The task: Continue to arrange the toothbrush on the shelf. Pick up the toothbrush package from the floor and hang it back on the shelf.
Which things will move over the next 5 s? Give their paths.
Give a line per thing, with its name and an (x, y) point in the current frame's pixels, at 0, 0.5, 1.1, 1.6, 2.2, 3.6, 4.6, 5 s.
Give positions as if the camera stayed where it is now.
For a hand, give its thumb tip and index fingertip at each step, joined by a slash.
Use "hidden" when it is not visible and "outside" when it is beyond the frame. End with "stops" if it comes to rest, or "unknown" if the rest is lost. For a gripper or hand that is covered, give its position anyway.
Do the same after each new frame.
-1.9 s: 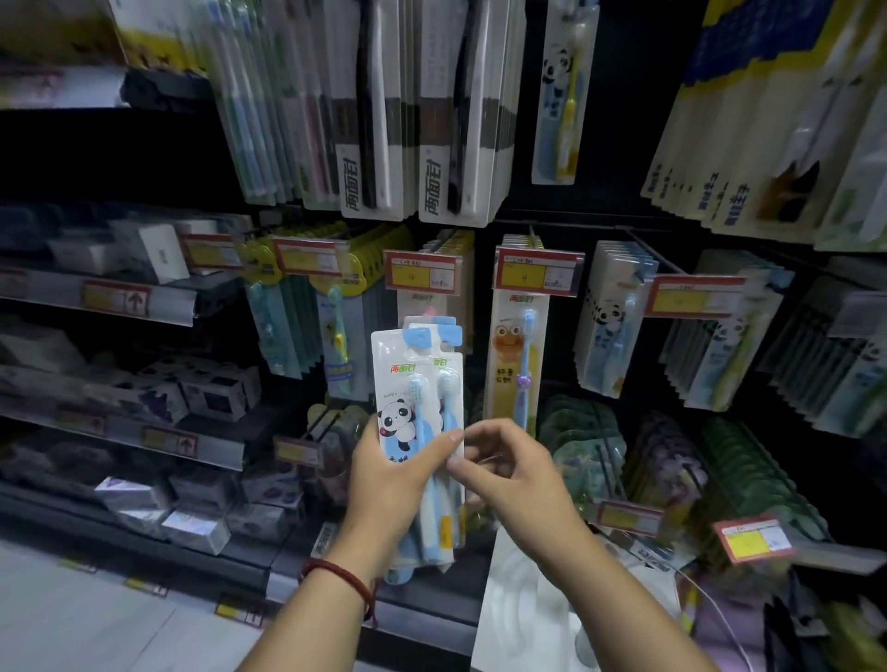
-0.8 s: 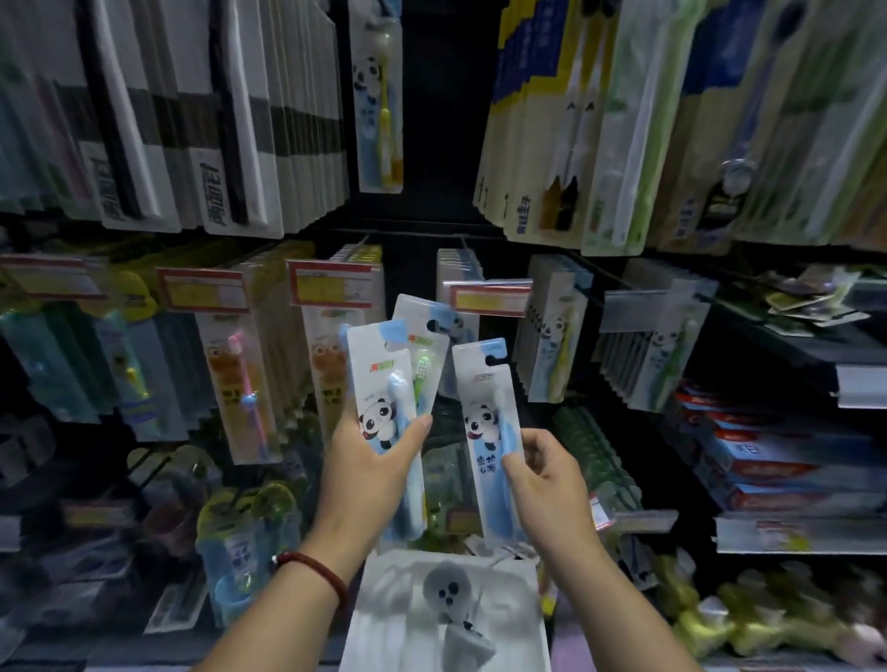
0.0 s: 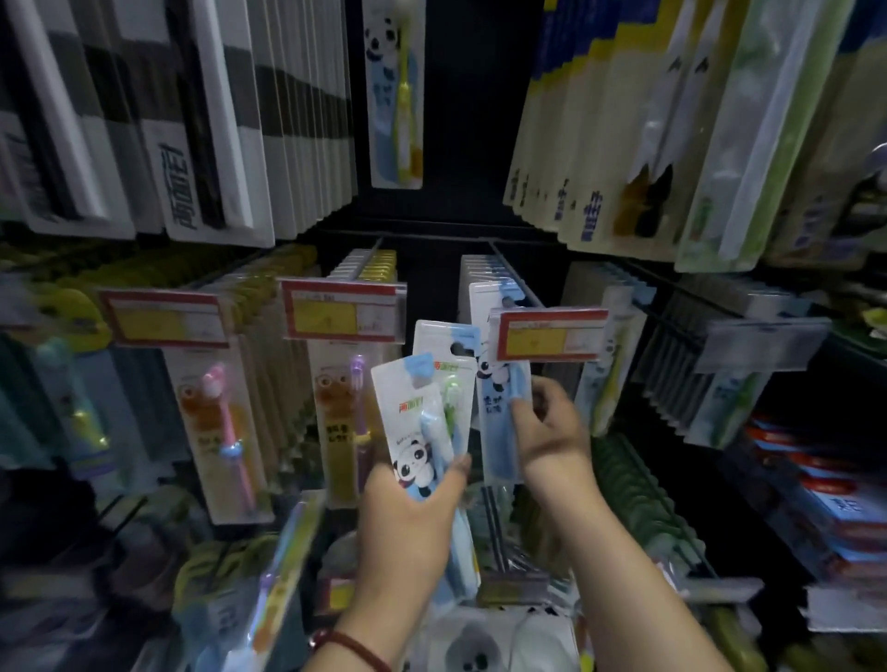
blue toothbrush in panda package: (502, 391) (494, 383) (485, 373) stops
green toothbrush in panda package: (453, 395) (478, 422) (552, 445) (627, 404) (607, 374) stops
blue toothbrush in panda package: (423, 464) (442, 472) (476, 489) (523, 462) (538, 438) (741, 395) stops
left hand: (464, 451)/(440, 455) (488, 462)/(466, 454) (492, 467)/(504, 472) (542, 436)/(541, 428) (549, 419)/(545, 413) (611, 478)/(610, 451) outside outside
right hand: (518, 391)/(516, 381) (505, 463)/(497, 453) (566, 470)/(557, 472) (654, 413)/(639, 408) (608, 467)/(605, 451) (767, 464)/(776, 447) outside outside

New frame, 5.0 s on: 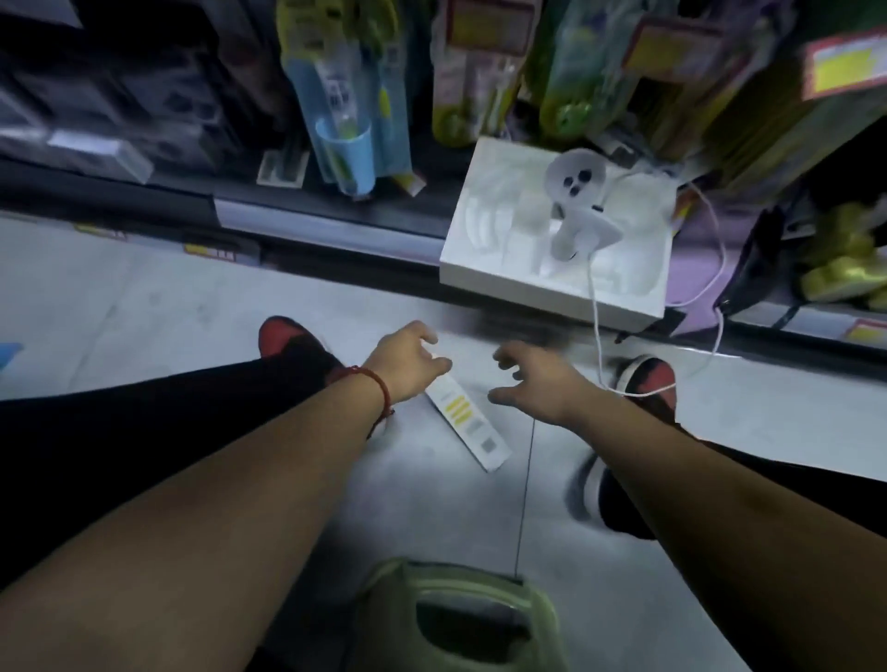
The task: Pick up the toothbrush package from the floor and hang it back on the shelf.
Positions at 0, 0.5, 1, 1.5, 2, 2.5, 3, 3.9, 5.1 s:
blue toothbrush in yellow frog package: (464, 418) (453, 408) (460, 402) (464, 238) outside outside outside outside hidden
left hand: (449, 363)/(437, 348) (439, 411)/(451, 413) (452, 399)/(454, 393) (458, 275)/(460, 266) outside outside outside outside unknown
right hand: (490, 397)/(497, 360) (448, 420)/(465, 398) (461, 416)/(465, 406) (476, 273)/(471, 247) outside outside outside outside unknown

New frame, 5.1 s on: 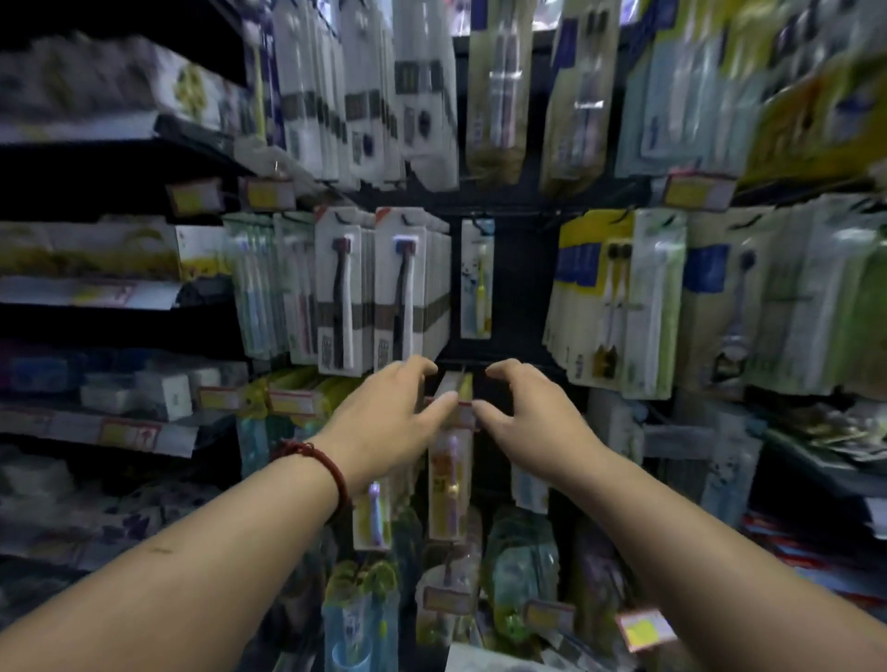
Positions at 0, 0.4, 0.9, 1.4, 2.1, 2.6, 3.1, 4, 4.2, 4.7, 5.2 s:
yellow toothbrush in panda package: (477, 278) (477, 278) (476, 281) (476, 278) (480, 294) (482, 297) (477, 298) (484, 313) (488, 374) (503, 535) (523, 535)
green toothbrush in panda package: hidden hidden hidden hidden hidden hidden hidden (457, 289) (463, 349) (480, 512) (503, 512)
green toothbrush in panda package: hidden hidden hidden hidden hidden hidden (451, 262) (444, 291) (450, 352) (467, 508) (487, 508)
left hand: (459, 389)/(440, 364) (468, 274)/(474, 290) (461, 274)/(465, 285) (475, 276)/(480, 286) (476, 284)/(478, 288) (474, 284)/(478, 287) (468, 285)/(476, 295) (484, 293)/(480, 326) (496, 357)/(506, 391) (510, 540)/(515, 528) (524, 566)/(520, 540)
right hand: (470, 398)/(482, 365) (515, 291)/(504, 302) (502, 269)/(487, 285) (495, 265)/(480, 281) (483, 282)/(474, 281) (474, 276)/(468, 281) (471, 272)/(474, 285) (487, 291)/(477, 304) (490, 355)/(475, 370) (511, 520)/(501, 513) (532, 531)/(514, 526)

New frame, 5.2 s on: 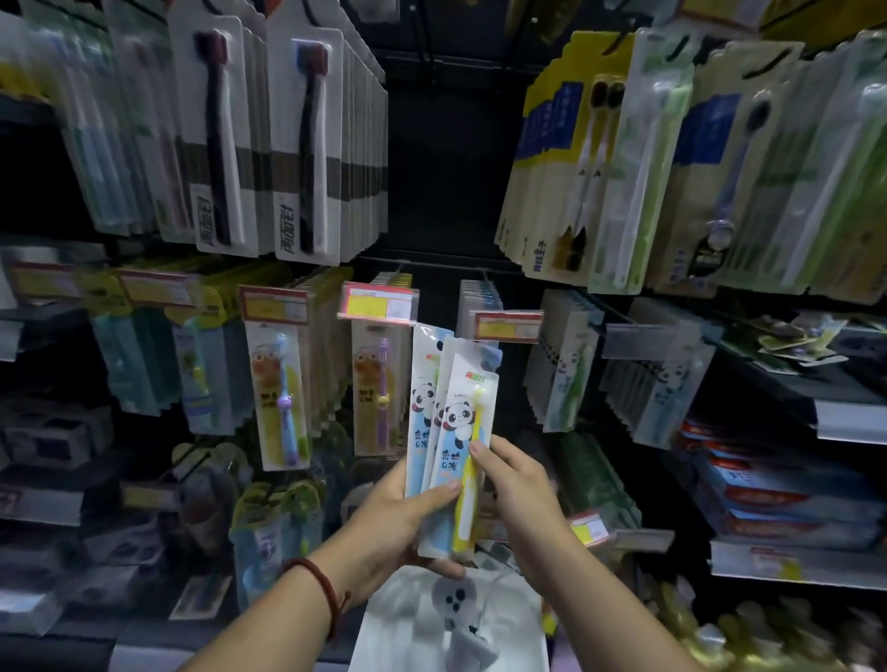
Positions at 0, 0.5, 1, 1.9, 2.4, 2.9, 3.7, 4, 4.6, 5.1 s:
yellow toothbrush in panda package: (463, 446) (465, 418) (471, 383) (479, 372) stops
green toothbrush in panda package: (441, 423) (439, 406) (431, 403) (451, 424) (458, 432) (495, 423) (578, 383) stops
green toothbrush in panda package: (421, 418) (419, 398) (403, 394) (411, 417) (413, 426) (445, 431) (516, 407) (512, 410) (558, 422) (628, 413)
left hand: (462, 481)/(458, 453) (457, 451)/(448, 433) (427, 449)/(428, 430) (448, 471)/(443, 452) (457, 483)/(450, 463) (451, 497)/(461, 479) (522, 465)/(527, 449) (520, 477)/(524, 448) (558, 477)/(571, 463) (628, 476)/(650, 464)
right hand: (473, 443)/(453, 437) (459, 451)/(454, 435) (480, 401)/(477, 385) (481, 411)/(484, 403) (464, 476)/(464, 461) (502, 469)/(505, 452) (582, 421)/(586, 408) (594, 429)/(596, 427) (570, 471)/(578, 461) (652, 461)/(651, 447)

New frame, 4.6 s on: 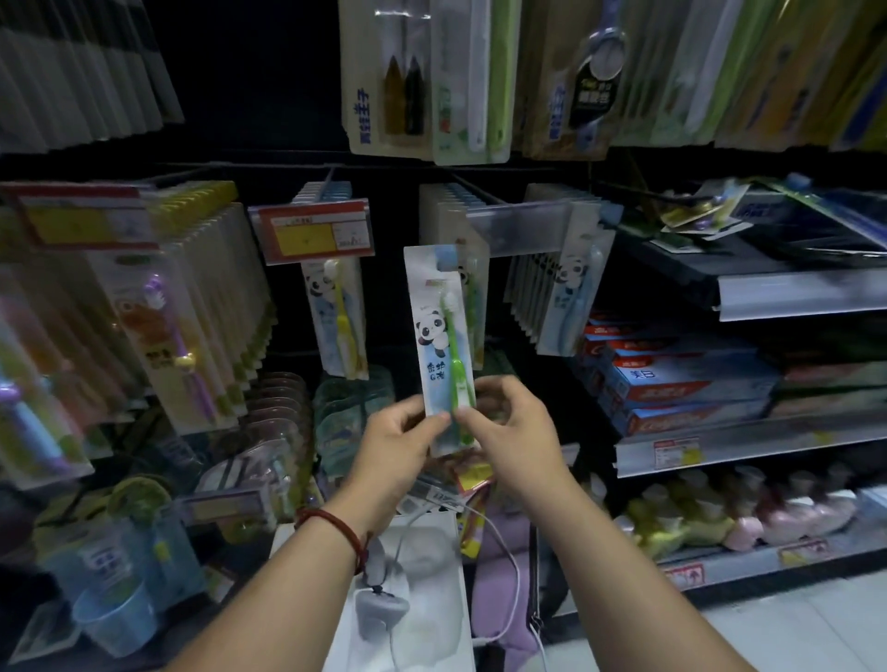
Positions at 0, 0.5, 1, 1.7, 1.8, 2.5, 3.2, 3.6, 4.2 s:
blue toothbrush in yellow frog package: (21, 402) (21, 402) (21, 402) (21, 402) (21, 402) (21, 402) (21, 402) (9, 367) outside
green toothbrush in panda package: (442, 349) (522, 325) (576, 307) (581, 289) (581, 289) (581, 289) hidden hidden hidden
left hand: (445, 414)/(458, 396) (525, 397)/(547, 381) (557, 369)/(575, 352) (552, 385)/(537, 354) (536, 389)/(520, 358) (197, 454)/(187, 406) outside outside outside
right hand: (456, 406)/(464, 392) (550, 376)/(547, 361) (597, 356)/(598, 345) (583, 376)/(608, 340) (580, 378)/(599, 339) (308, 450)/(339, 369) (2, 396)/(60, 342) (35, 337)/(97, 307) (50, 290)/(95, 281)

